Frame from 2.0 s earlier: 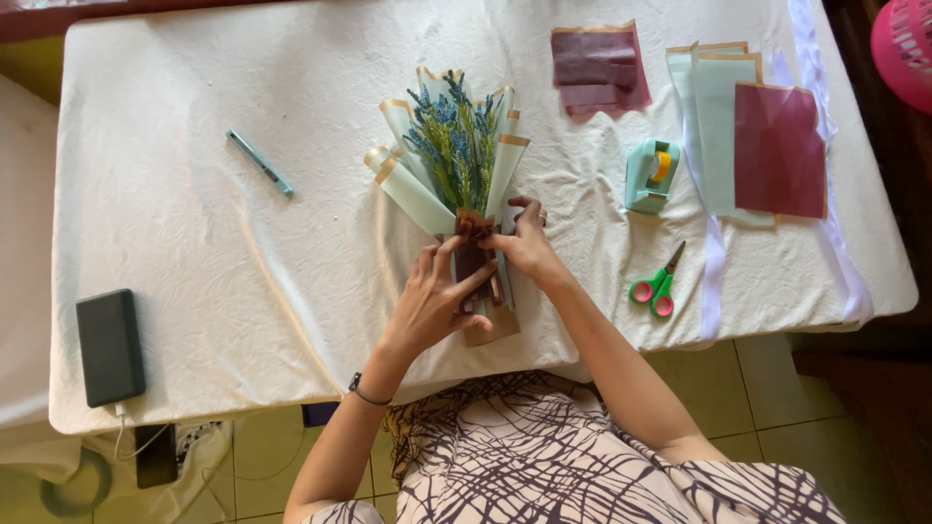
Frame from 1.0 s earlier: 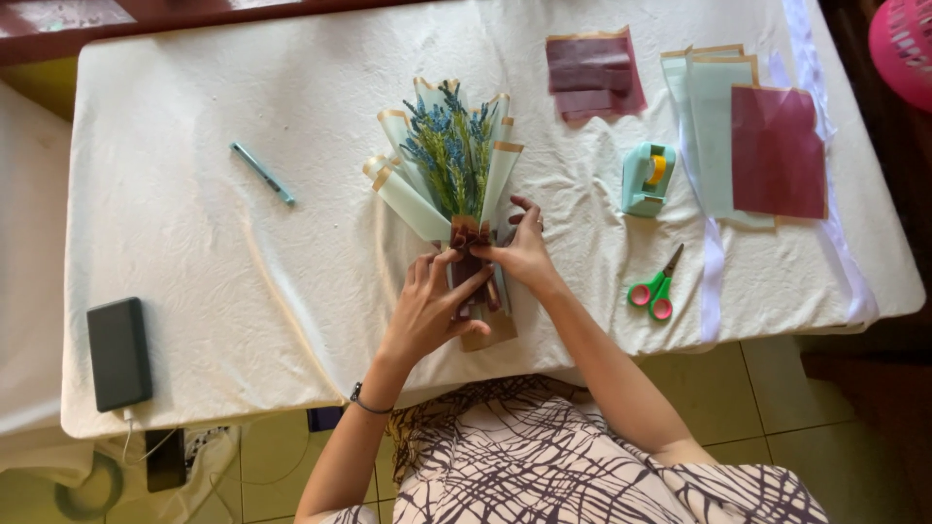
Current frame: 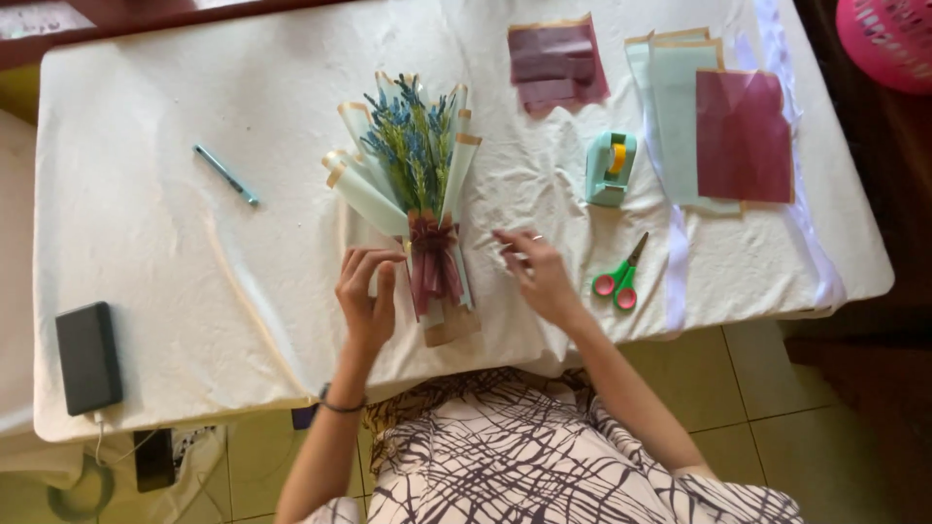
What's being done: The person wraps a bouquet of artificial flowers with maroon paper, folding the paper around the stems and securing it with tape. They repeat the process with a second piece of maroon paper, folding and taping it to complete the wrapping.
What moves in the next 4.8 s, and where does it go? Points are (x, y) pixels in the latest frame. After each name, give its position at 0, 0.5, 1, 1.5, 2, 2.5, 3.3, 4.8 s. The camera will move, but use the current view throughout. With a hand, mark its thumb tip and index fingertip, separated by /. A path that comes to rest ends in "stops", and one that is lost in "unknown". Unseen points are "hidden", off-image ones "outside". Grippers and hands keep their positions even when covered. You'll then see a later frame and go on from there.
mint green tape dispenser: (610, 169) (610, 169) (610, 169) (608, 165) (594, 152) (594, 151) (588, 156) (588, 156)
piece of clear tape: hidden hidden hidden hidden (602, 177) (590, 194) (505, 229) (456, 260)
left hand: (389, 262)/(408, 255) (408, 288)/(400, 256) (518, 205)/(555, 185) (588, 204)/(632, 135) (580, 201)/(614, 124) (579, 200)/(613, 120) (504, 237)/(499, 218) (448, 262)/(438, 261)
right hand: (507, 255)/(492, 233) (479, 276)/(455, 246) (629, 164)/(636, 174) (607, 166)/(607, 169) (600, 183)/(602, 187) (584, 194)/(598, 196) (514, 229)/(519, 227) (469, 260)/(470, 256)

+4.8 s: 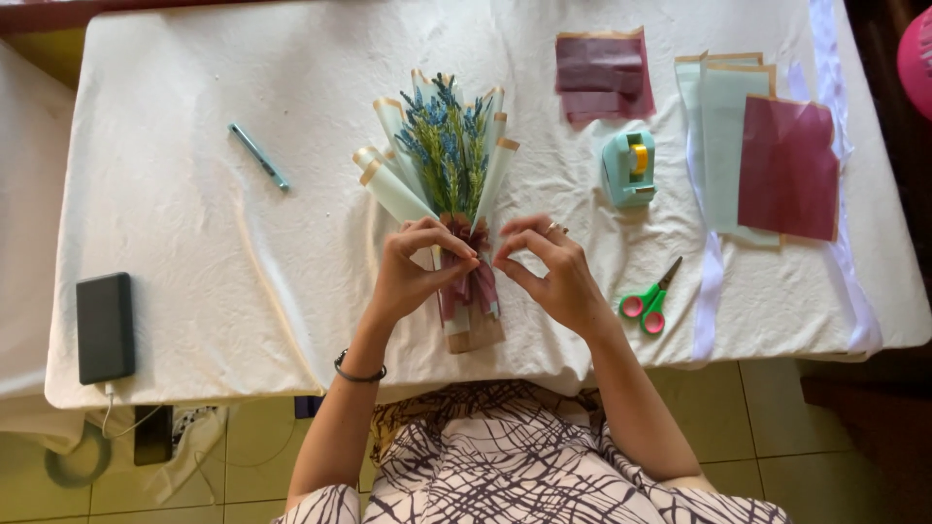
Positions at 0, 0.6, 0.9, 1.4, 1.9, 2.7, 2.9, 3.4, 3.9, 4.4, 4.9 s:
piece of clear tape: (486, 261) (484, 283) (475, 263) (470, 247) (469, 246) (467, 246) (469, 247) (466, 245) (463, 248) (458, 251) (454, 258)
left hand: (478, 261)/(469, 259) (475, 282)/(471, 282) (472, 263)/(468, 263) (457, 245)/(457, 248) (457, 250)/(455, 246) (455, 253)/(452, 248) (456, 250)/(452, 247) (456, 251)/(453, 249) (454, 249)/(412, 245) (455, 241)/(395, 217) (447, 259)/(395, 243)
right hand: (498, 261)/(501, 257) (487, 276)/(489, 276) (485, 269)/(485, 266) (477, 249)/(477, 244) (475, 248)/(473, 238) (477, 246)/(475, 237) (476, 247)/(472, 236) (475, 248)/(474, 237) (475, 248)/(474, 238) (465, 252)/(484, 234) (458, 257)/(484, 217)

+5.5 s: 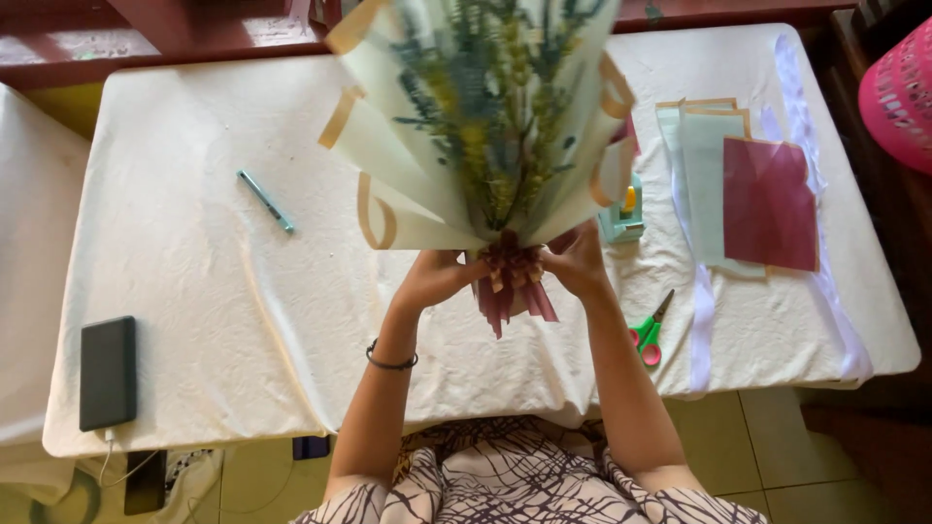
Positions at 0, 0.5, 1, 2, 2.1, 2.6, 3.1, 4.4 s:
wrapped artificial flower bouquet: (495, 167) (527, 160) (520, 155) (511, 196) (514, 194) (522, 202) (527, 200) (504, 213)
left hand: (487, 271)/(492, 236) (494, 252)/(484, 214) (498, 232)/(489, 194) (504, 254)/(493, 208) (488, 249)/(482, 200) (503, 260)/(475, 191) (475, 275)/(481, 243) (414, 304)/(417, 293)
right hand: (535, 251)/(544, 212) (535, 237)/(546, 202) (526, 229)/(574, 141) (525, 250)/(514, 219) (542, 254)/(533, 228) (550, 263)/(538, 236) (539, 259)/(534, 212) (624, 168)/(630, 156)

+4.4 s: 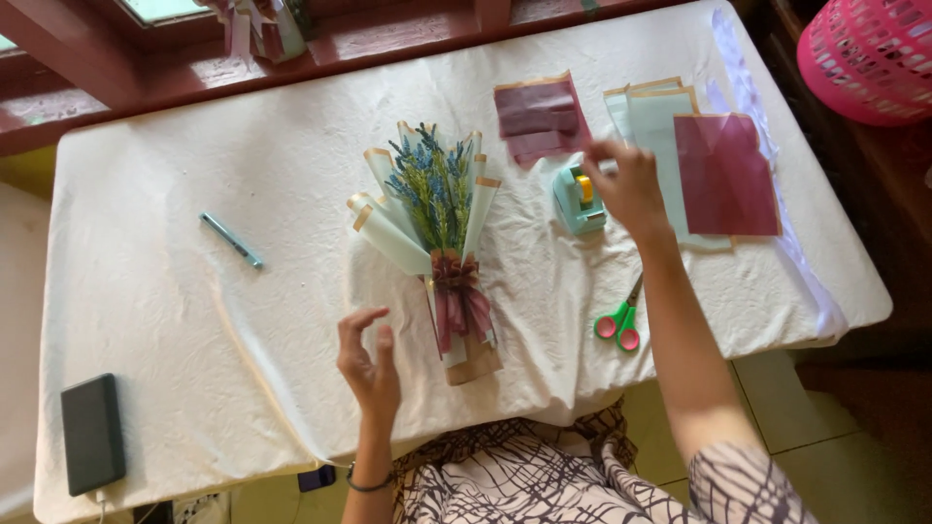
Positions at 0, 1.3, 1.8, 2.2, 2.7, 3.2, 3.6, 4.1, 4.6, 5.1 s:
small maroon paper sheet: (540, 115) (564, 249) (532, 327) (543, 316) (521, 316) (509, 308) (510, 305) (512, 319) (516, 310) (475, 375)
left hand: (386, 324)/(388, 312) (507, 333)/(506, 308) (498, 303)/(503, 292) (535, 286)/(532, 272) (524, 288)/(519, 275) (500, 275)/(508, 266) (500, 274)/(502, 258) (514, 301)/(510, 279) (517, 303)/(512, 263) (460, 337)/(464, 329)
right hand: (578, 160)/(582, 148) (567, 215)/(546, 180) (534, 299)/(521, 279) (538, 284)/(533, 283) (531, 289)/(533, 273) (525, 284)/(524, 266) (527, 282)/(524, 264) (528, 297)/(528, 276) (516, 320)/(528, 232) (745, 459)/(733, 440)

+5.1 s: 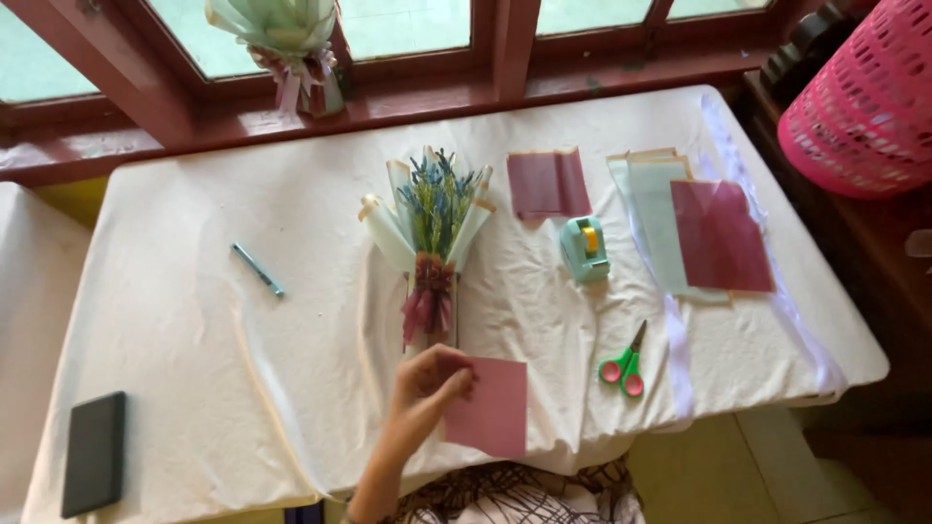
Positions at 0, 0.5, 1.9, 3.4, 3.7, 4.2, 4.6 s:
small maroon paper sheet: (488, 406) (522, 366) (528, 337) (514, 350) (502, 337) stops
left hand: (471, 376)/(474, 368) (510, 352)/(512, 323) unknown
right hand: outside/(741, 506) (562, 394)/(584, 304) (543, 302)/(535, 292) (522, 315)/(517, 303) (515, 337)/(513, 305) (529, 339)/(532, 311) (533, 333)/(538, 310)

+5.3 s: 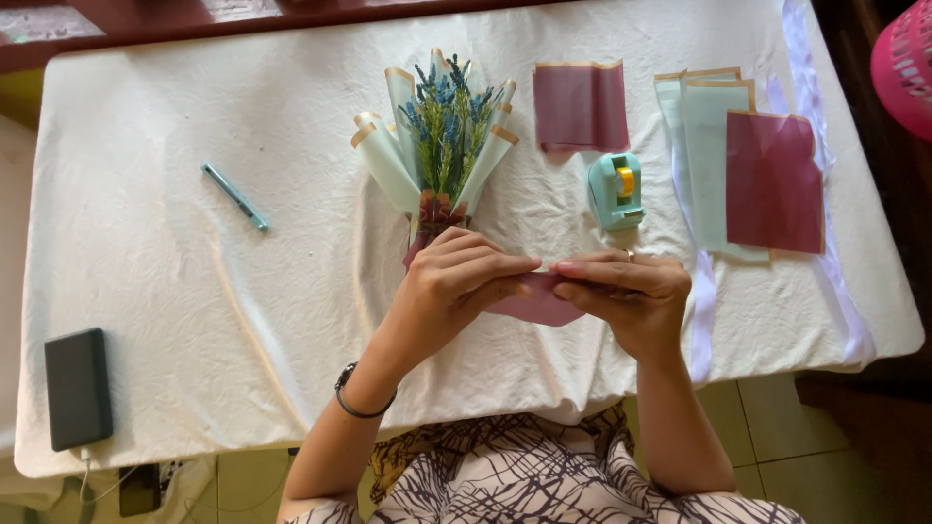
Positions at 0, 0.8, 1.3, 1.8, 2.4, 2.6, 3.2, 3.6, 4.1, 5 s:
small maroon paper sheet: (534, 294) (532, 311) (531, 311) (531, 322) (542, 293) (544, 290) (550, 288) (552, 282) (545, 293) (542, 308)
right hand: (556, 289)/(565, 266) (551, 292)/(555, 275) (557, 285)/(552, 278) (553, 297)/(553, 277) (558, 305)/(559, 276) (561, 306)/(563, 277) (558, 297)/(567, 274) (569, 291)/(577, 267) (573, 281)/(579, 261) (553, 282)/(540, 272)

